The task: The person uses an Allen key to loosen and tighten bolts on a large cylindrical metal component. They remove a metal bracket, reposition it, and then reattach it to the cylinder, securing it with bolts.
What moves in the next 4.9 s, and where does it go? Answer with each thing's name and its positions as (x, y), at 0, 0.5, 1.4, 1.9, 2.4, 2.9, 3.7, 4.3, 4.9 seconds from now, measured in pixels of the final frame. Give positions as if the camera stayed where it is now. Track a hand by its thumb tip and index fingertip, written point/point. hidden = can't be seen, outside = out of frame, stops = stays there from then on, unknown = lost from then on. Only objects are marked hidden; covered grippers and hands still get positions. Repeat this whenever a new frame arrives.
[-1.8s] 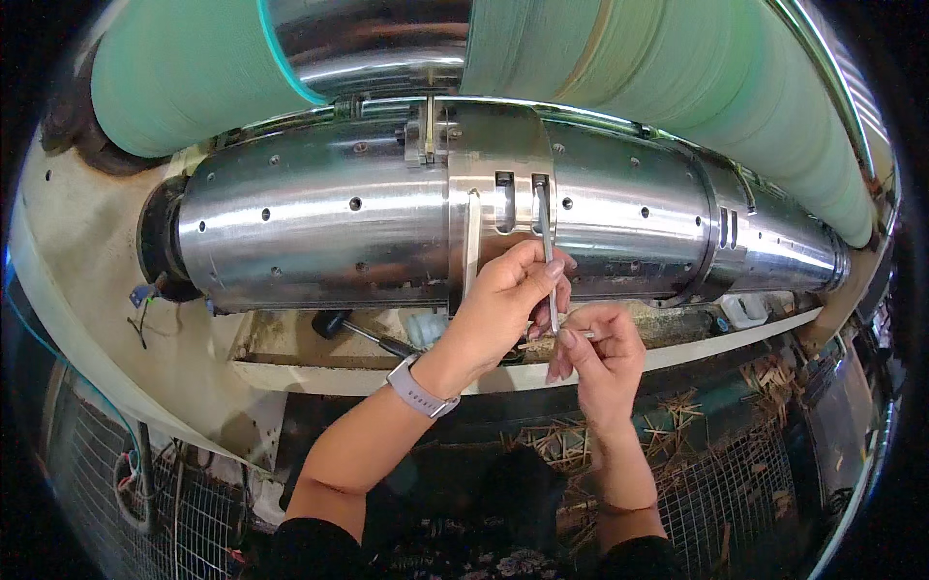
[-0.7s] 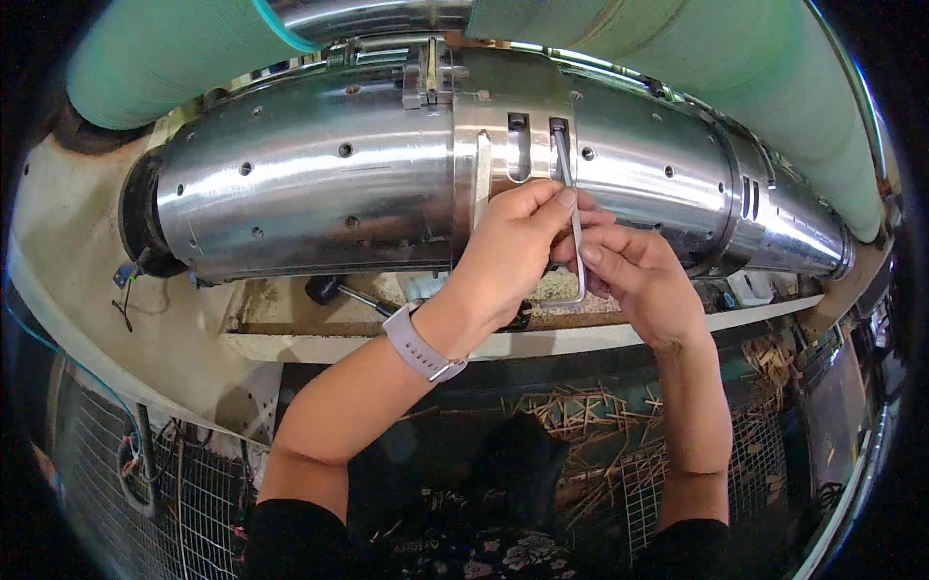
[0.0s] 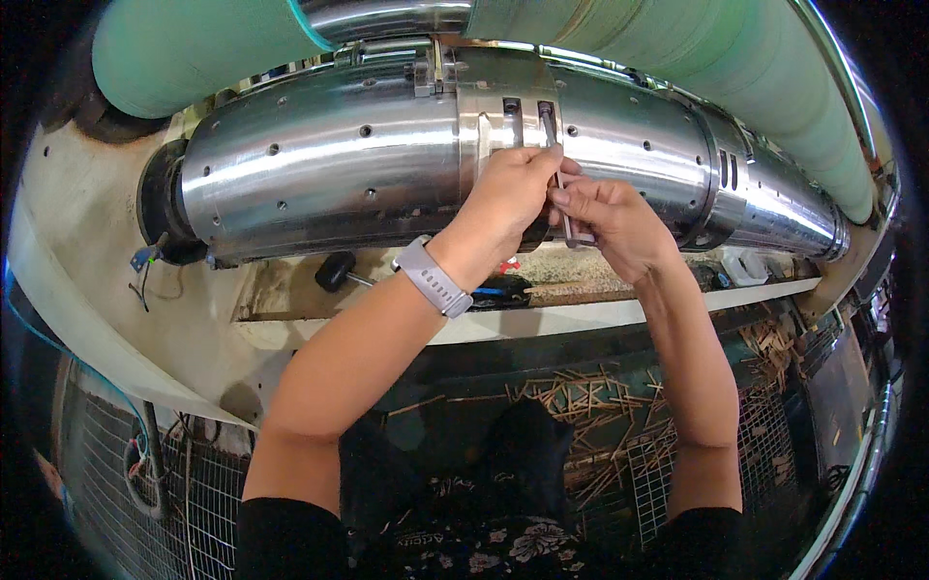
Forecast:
right hand: (554, 191)/(558, 215) (548, 188)/(546, 211) (551, 184)/(547, 211) (553, 238)/(535, 259) (581, 241)/(597, 225) (564, 241)/(582, 203) (561, 256)/(575, 239) (548, 233)/(558, 229) (532, 253)/(567, 234)

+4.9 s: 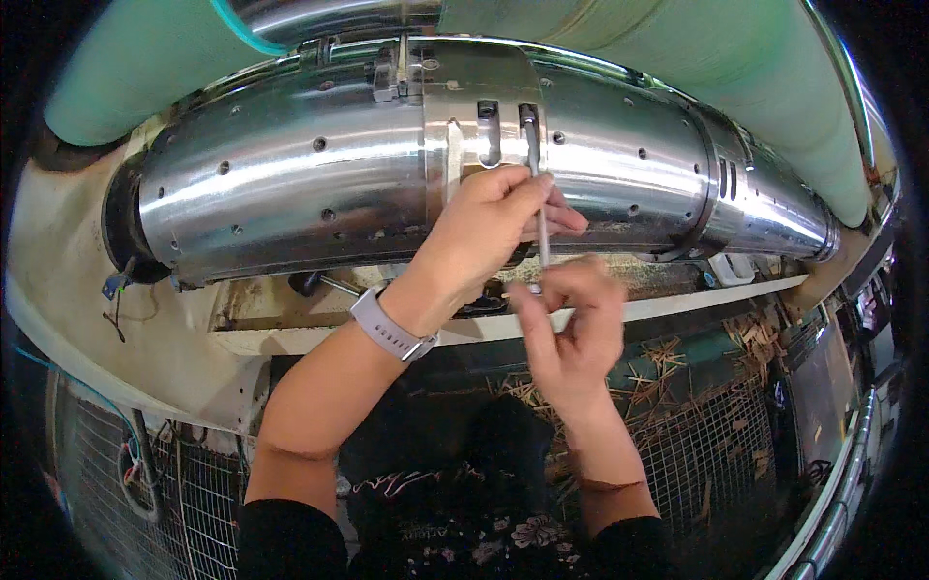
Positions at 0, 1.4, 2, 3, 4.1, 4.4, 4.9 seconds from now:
left hand: (549, 171)/(563, 197) (555, 169)/(567, 200) (562, 186)/(571, 214) (556, 188)/(568, 214) (559, 189)/(565, 211) (549, 176)/(568, 202) (555, 180)/(565, 210)
right hand: (510, 294)/(549, 281) (525, 280)/(526, 262) (593, 269)/(561, 253) (548, 217)/(532, 244) (540, 229)/(548, 252) (544, 217)/(548, 243) (546, 221)/(521, 232)

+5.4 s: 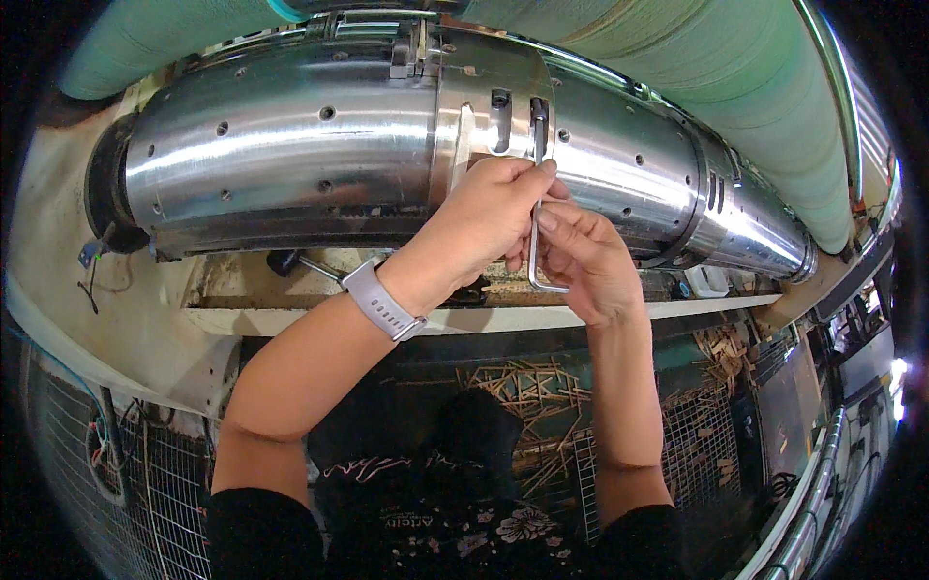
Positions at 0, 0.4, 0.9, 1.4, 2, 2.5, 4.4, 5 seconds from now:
silver Allen key: (536, 215) (541, 214) (545, 219) (548, 237) (503, 341) (520, 338) (527, 200) (530, 193)
black socket bolt: (539, 112) (540, 113) (540, 117) (551, 137) hidden hidden hidden hidden
left hand: (555, 169)/(565, 203) (554, 165)/(565, 201) (555, 174)/(564, 205) (561, 184)/(565, 201) (557, 186)/(562, 185) (555, 198)/(565, 191) (523, 146)/(558, 181) (528, 146)/(560, 177)
right hand: (549, 214)/(528, 229) (549, 209)/(525, 225) (550, 217)/(535, 238) (546, 261)/(524, 268) (506, 371)/(497, 379) (524, 367)/(511, 374) (524, 257)/(513, 235) (570, 235)/(552, 214)

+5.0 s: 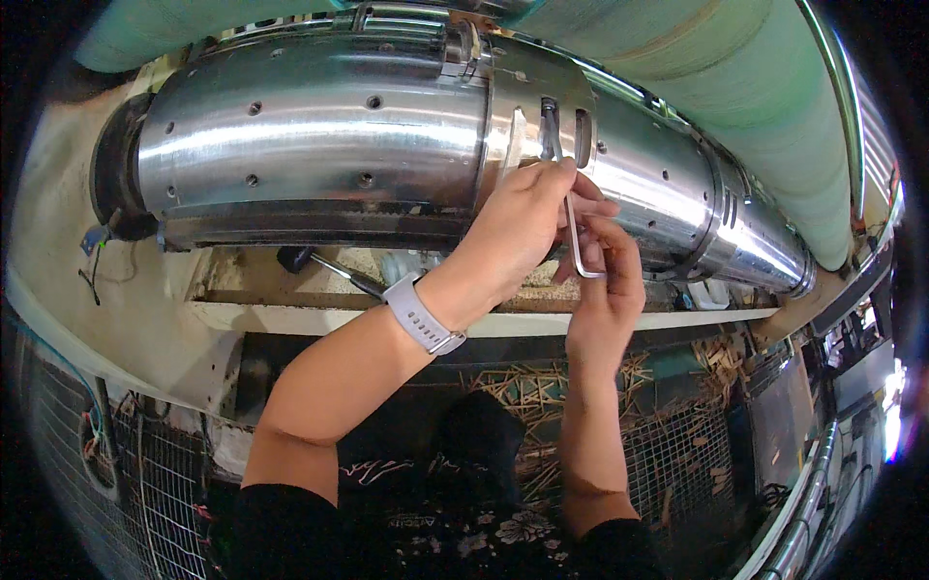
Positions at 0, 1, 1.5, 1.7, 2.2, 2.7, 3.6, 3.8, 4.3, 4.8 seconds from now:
silver Allen key: (568, 206) (556, 213) stops
left hand: (571, 160)/(597, 193) (565, 179)/(575, 204) (559, 178)/(574, 205) (559, 175)/(577, 201) (556, 174)/(575, 199) (556, 172)/(573, 196) (554, 168)/(575, 190) (558, 172)/(579, 196) stops
right hand: (602, 248)/(587, 227) (574, 280)/(575, 247) (564, 233)/(539, 241) (555, 225)/(533, 230) (557, 219)/(537, 223) (569, 207)/(543, 215) (564, 212)/(540, 219) (562, 222)/(542, 233) (563, 213)/(541, 232) (560, 211)/(538, 228)

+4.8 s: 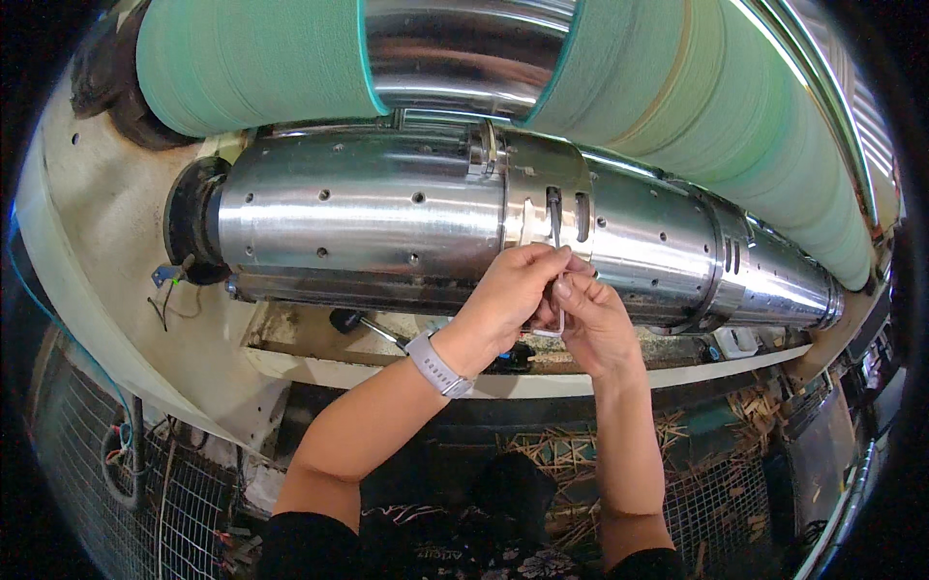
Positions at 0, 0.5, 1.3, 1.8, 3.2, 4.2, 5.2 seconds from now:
right hand: (566, 279)/(548, 294) (571, 275)/(554, 285) (570, 278)/(548, 288) (570, 276)/(545, 284) (568, 262)/(550, 271) (555, 273)/(547, 288) (577, 297)/(560, 311)

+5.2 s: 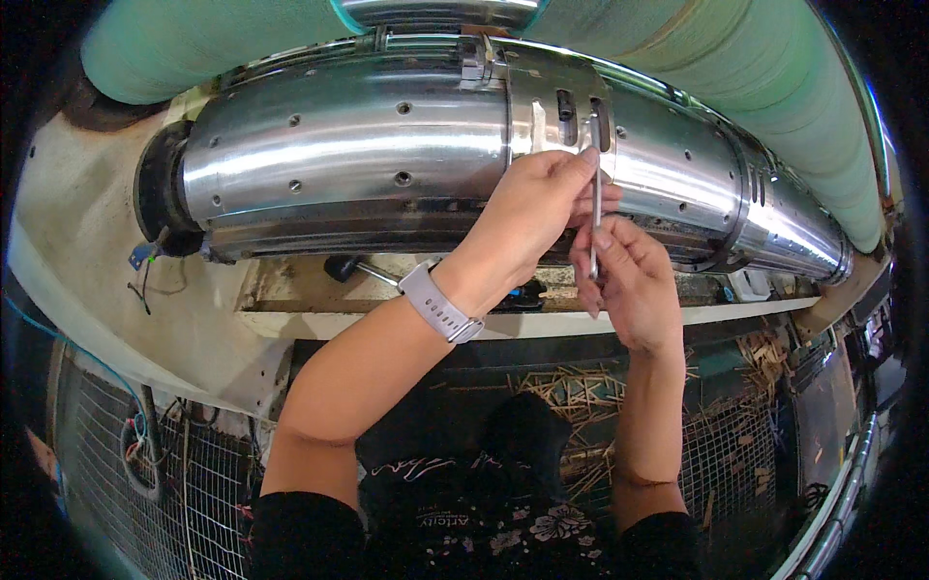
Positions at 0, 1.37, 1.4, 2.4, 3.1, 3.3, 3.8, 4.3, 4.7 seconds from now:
silver Allen key: (597, 203) (580, 192) (578, 191) (596, 170) (617, 208) (609, 203) (614, 211) (616, 222) (619, 221)
black socket bolt: (566, 107) (566, 107) (565, 106) (638, 119) (591, 264) (580, 290) (559, 336) hidden hidden
left hand: (592, 153)/(606, 180) (596, 172)/(602, 197) (597, 171)/(602, 197) (590, 194)/(590, 214) (599, 228)/(592, 230) (594, 225)/(589, 226) (593, 231)/(584, 232) (594, 239)/(589, 231) (597, 241)/(583, 239)
right hand: (600, 227)/(580, 244) (565, 250)/(575, 250) (563, 253)/(576, 251) (650, 105)/(641, 113) (567, 279)/(564, 289) (549, 297)/(540, 298) (540, 335)/(542, 331) (547, 285)/(544, 276) (521, 289)/(515, 279)

